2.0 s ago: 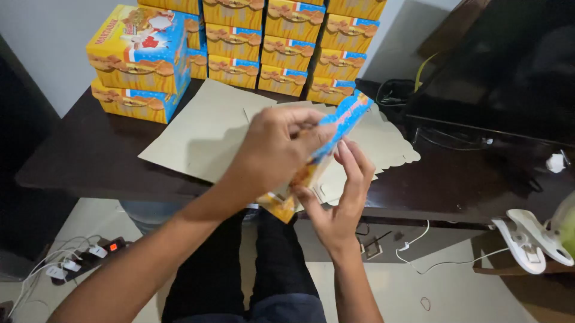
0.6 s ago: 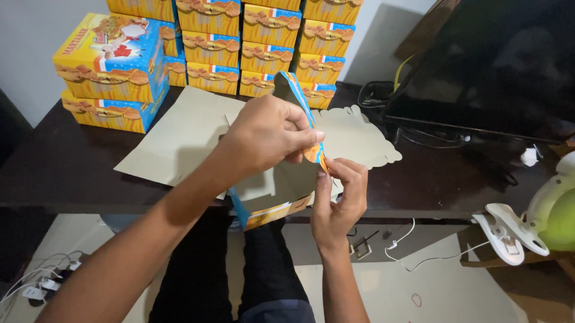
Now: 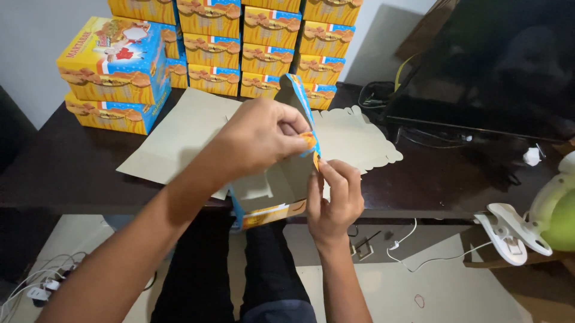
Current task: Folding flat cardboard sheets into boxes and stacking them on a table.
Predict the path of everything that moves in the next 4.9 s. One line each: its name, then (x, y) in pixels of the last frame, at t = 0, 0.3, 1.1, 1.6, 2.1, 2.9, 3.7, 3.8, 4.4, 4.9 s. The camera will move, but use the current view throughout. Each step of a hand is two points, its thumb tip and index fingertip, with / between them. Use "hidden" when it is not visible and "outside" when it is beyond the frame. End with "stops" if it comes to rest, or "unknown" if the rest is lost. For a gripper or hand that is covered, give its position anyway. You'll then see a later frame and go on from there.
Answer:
yellow and blue martabak box: (287, 172) (296, 167) (268, 159) (266, 156) (265, 157) (264, 154) (268, 152) (267, 152) (272, 151) (274, 152)
left hand: (304, 145)/(308, 144) (316, 156)/(315, 148) (327, 164)/(334, 157) (325, 162)/(331, 155) (324, 165)/(331, 153) (326, 151)/(327, 148) (320, 153)/(323, 152) (323, 154)/(327, 153) (328, 155)/(329, 150) (324, 159)/(323, 155)
right hand: (319, 166)/(320, 164) (332, 162)/(334, 164) (339, 161)/(342, 161) (334, 158)/(336, 159) (334, 159)/(338, 161) (325, 164)/(340, 156) (309, 180)/(339, 153) (311, 181)/(339, 154) (329, 171)/(344, 155) (324, 166)/(343, 156)

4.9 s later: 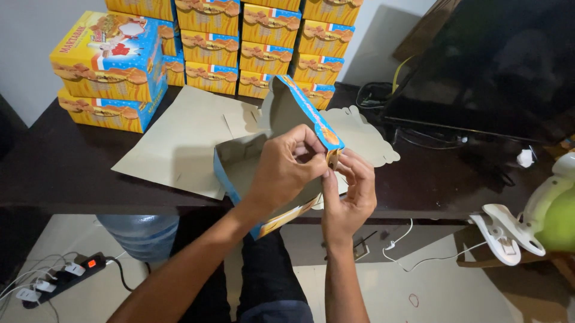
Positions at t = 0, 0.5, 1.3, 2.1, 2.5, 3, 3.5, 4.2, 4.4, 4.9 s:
yellow and blue martabak box: (274, 151) (276, 151) (276, 148) (276, 140) (254, 135) (253, 135) (254, 134) (293, 149) (302, 149) (262, 134)
left hand: (325, 158)/(324, 155) (321, 159)/(324, 156) (342, 168)/(332, 161) (252, 117)/(261, 120) (177, 104)/(193, 91) (205, 144)/(203, 123) (205, 145)/(195, 115) (259, 186)/(257, 139) (261, 198)/(244, 122) (221, 145)/(197, 115)
right hand: (325, 165)/(344, 156) (323, 170)/(352, 162) (325, 172)/(353, 161) (269, 200)/(324, 151) (269, 169)/(302, 128) (271, 165)/(273, 153) (278, 166)/(277, 158) (339, 154)/(318, 132) (350, 158)/(333, 139) (325, 165)/(303, 173)

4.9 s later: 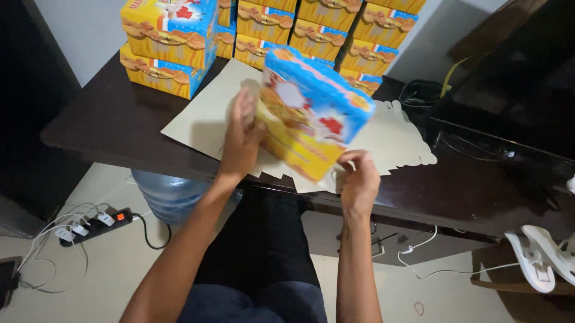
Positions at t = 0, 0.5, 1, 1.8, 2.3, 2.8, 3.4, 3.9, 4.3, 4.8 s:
yellow and blue martabak box: (307, 115) (302, 110) (260, 97) (207, 67) (207, 64) (282, 80) (310, 123) (310, 131) (308, 140) (298, 126)
flat die-cut cardboard sheet: (364, 142) (364, 142) (353, 142) (358, 143) (351, 137) (334, 154) (322, 163) stops
left hand: (266, 120)/(246, 87) (306, 160)/(267, 96) (212, 80)/(214, 86) (153, 60)/(126, 46) (147, 59)/(130, 41) (234, 54)/(218, 36) (277, 90)/(280, 73) (291, 129)/(279, 64) (299, 151)/(279, 98) (284, 125)/(269, 95)
right hand: (366, 155)/(341, 160) (333, 158)/(343, 142) (310, 171)/(317, 147) (311, 189)/(306, 158) (311, 134)/(310, 135) (343, 135)/(331, 129) (350, 110)/(354, 95) (352, 120)/(354, 107) (349, 125)/(347, 120) (342, 128)/(335, 105)

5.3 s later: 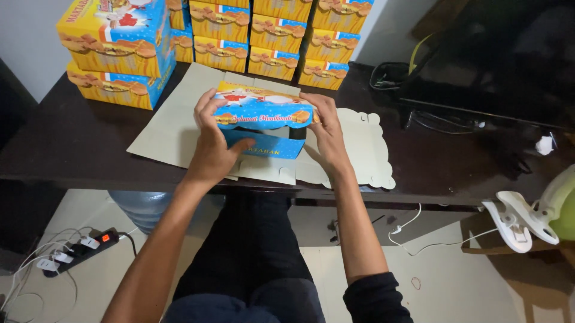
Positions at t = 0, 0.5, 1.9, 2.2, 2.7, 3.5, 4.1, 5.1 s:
yellow and blue martabak box: (264, 119) (262, 118) (258, 113) (258, 112) (257, 112) (255, 110) (268, 111) (268, 112)
yellow and blue martabak box: (115, 31) (115, 31) (115, 31) (115, 31) (115, 31) (115, 31) (115, 31) (101, 26)
left hand: (257, 142)/(226, 102) (258, 143)/(221, 101) (225, 125)/(224, 106) (233, 128)/(225, 108) (238, 124)/(223, 110) (238, 126)/(220, 100) (197, 113)/(153, 89) (162, 71)/(49, 23)
right hand: (310, 114)/(301, 92) (313, 110)/(303, 90) (282, 142)/(287, 101) (278, 145)/(283, 101) (273, 144)/(291, 97) (281, 126)/(285, 95) (310, 111)/(324, 89) (308, 113)/(315, 95)

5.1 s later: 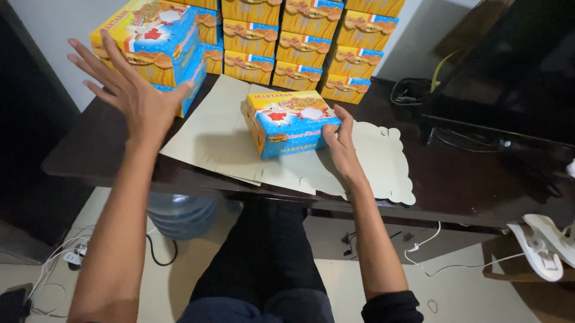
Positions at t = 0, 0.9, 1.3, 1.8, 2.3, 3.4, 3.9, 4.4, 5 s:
yellow and blue martabak box: (290, 122) (299, 129) (301, 127) (308, 130) (302, 131) (300, 131) (301, 124) (318, 113) (319, 120)
left hand: (194, 81)/(102, 38) (272, 129)/(258, 110) (292, 176)/(280, 116) (299, 186)/(286, 118) (308, 178)/(302, 131) (296, 177)/(295, 130) (291, 169)/(295, 138) (343, 166)/(299, 115) (317, 172)/(304, 121)
right hand: (329, 125)/(336, 108) (335, 120)/(349, 106) (353, 116)/(338, 111) (365, 111)/(338, 108) (330, 128)/(323, 115) (331, 121)/(311, 133) (332, 133)/(333, 119) (345, 138)/(350, 105) (370, 120)/(350, 105)

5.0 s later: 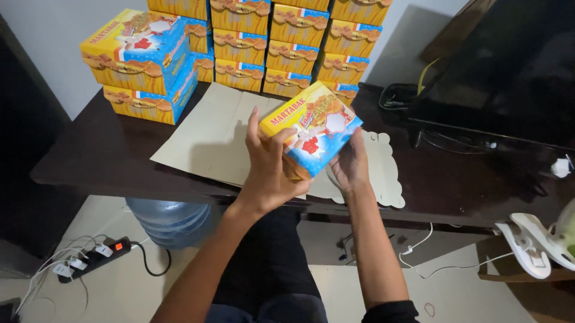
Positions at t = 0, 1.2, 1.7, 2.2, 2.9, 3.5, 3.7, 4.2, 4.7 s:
yellow and blue martabak box: (309, 128) (125, 16) (128, 20) (132, 23) (127, 32) stops
flat die-cut cardboard sheet: (319, 179) (319, 179) (319, 179) (319, 179) (294, 151) (301, 145) (300, 143) (296, 142) (304, 140)
left hand: (308, 179)/(294, 130) (145, 29)/outside (154, 36)/outside (160, 39)/outside (264, 205)/(272, 167) (275, 166)/(266, 169) (282, 153)/(265, 165) (276, 148)/(266, 158) (228, 175)/(226, 128)
right hand: (359, 127)/(339, 113) (301, 157)/(298, 145) (301, 157)/(298, 144) (301, 158)/(298, 146) (298, 161)/(295, 148) (313, 151)/(305, 149) (300, 179)/(296, 160) (306, 153)/(304, 158) (335, 140)/(329, 145)

